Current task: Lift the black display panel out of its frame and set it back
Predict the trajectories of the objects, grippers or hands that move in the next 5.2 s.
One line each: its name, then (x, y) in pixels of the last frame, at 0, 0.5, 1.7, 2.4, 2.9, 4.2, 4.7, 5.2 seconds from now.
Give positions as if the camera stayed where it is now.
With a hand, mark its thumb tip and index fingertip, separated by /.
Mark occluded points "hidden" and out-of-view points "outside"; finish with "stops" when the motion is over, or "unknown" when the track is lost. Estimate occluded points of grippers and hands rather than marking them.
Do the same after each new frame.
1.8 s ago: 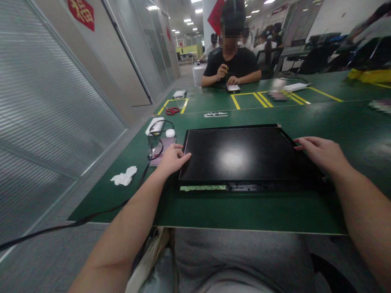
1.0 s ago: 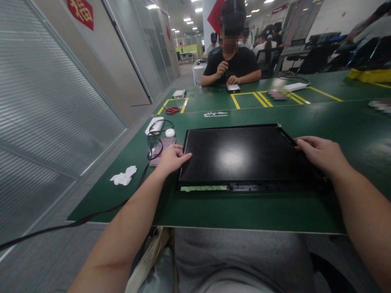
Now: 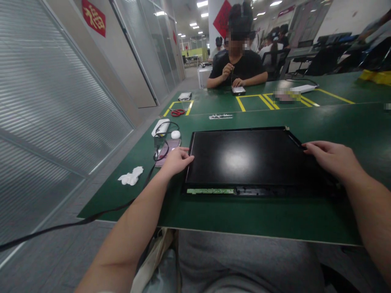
left hand: (194, 157)/(189, 165) (194, 158)/(189, 166) (193, 159)/(192, 164) (193, 160)/(190, 166) (194, 159)/(191, 165) (192, 159)/(190, 165) (193, 156)/(191, 162) (194, 158)/(194, 151)

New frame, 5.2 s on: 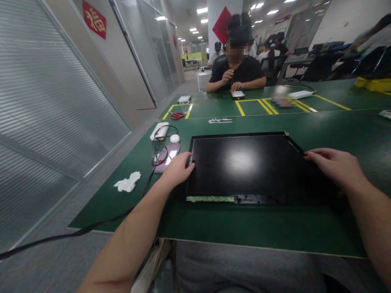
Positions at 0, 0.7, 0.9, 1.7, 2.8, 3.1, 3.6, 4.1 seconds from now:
left hand: (193, 163)/(194, 156) (190, 164)/(193, 156) (189, 164)/(193, 156) (206, 193)/(214, 177) (200, 193)/(216, 180) (205, 177)/(211, 164) (192, 164)/(196, 154) (189, 165)/(195, 150)

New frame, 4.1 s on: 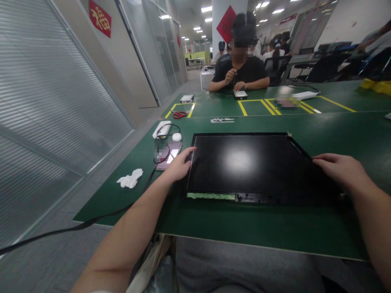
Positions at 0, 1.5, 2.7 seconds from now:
black display panel: (253, 163) (247, 157) (251, 153)
left hand: (191, 163)/(197, 149) (196, 149)/(198, 145) (203, 159)/(199, 144)

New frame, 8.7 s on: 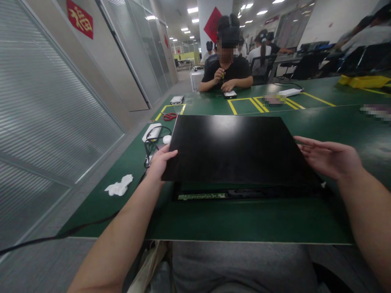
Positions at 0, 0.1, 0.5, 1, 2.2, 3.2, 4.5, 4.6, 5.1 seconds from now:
black display panel: (233, 147) (231, 148) (231, 153) (234, 155) (238, 158) stops
left hand: (180, 152)/(180, 140) (180, 152)/(178, 140) (181, 153)/(180, 146) (187, 158)/(181, 149) (190, 161)/(185, 154) (185, 157)/(183, 154) (187, 158)/(184, 155) stops
right hand: (317, 143)/(299, 136) (316, 143)/(302, 133) (312, 144)/(299, 137) (308, 145)/(296, 143) (297, 150)/(293, 148) stops

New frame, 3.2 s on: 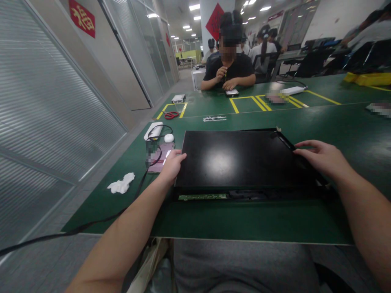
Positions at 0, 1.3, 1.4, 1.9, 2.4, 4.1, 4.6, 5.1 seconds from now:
left hand: (187, 155)/(185, 152) (188, 156)/(186, 153) (189, 156)/(186, 153) (190, 157)/(187, 155) (190, 156)/(187, 153) (190, 161)/(187, 161) (178, 153)/(176, 145) (165, 150)/(155, 132)

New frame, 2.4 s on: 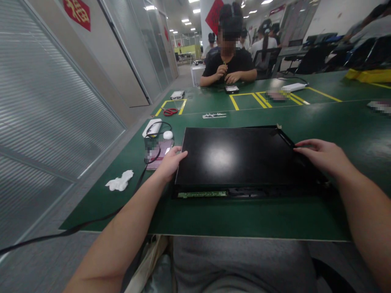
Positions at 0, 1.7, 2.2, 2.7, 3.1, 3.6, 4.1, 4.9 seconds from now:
left hand: (189, 154)/(186, 151) (189, 159)/(186, 159) (177, 151)/(175, 142) (164, 147)/(153, 130) (159, 148)/(154, 131) (150, 154)/(146, 137) (154, 152)/(151, 136) (154, 152)/(153, 136)

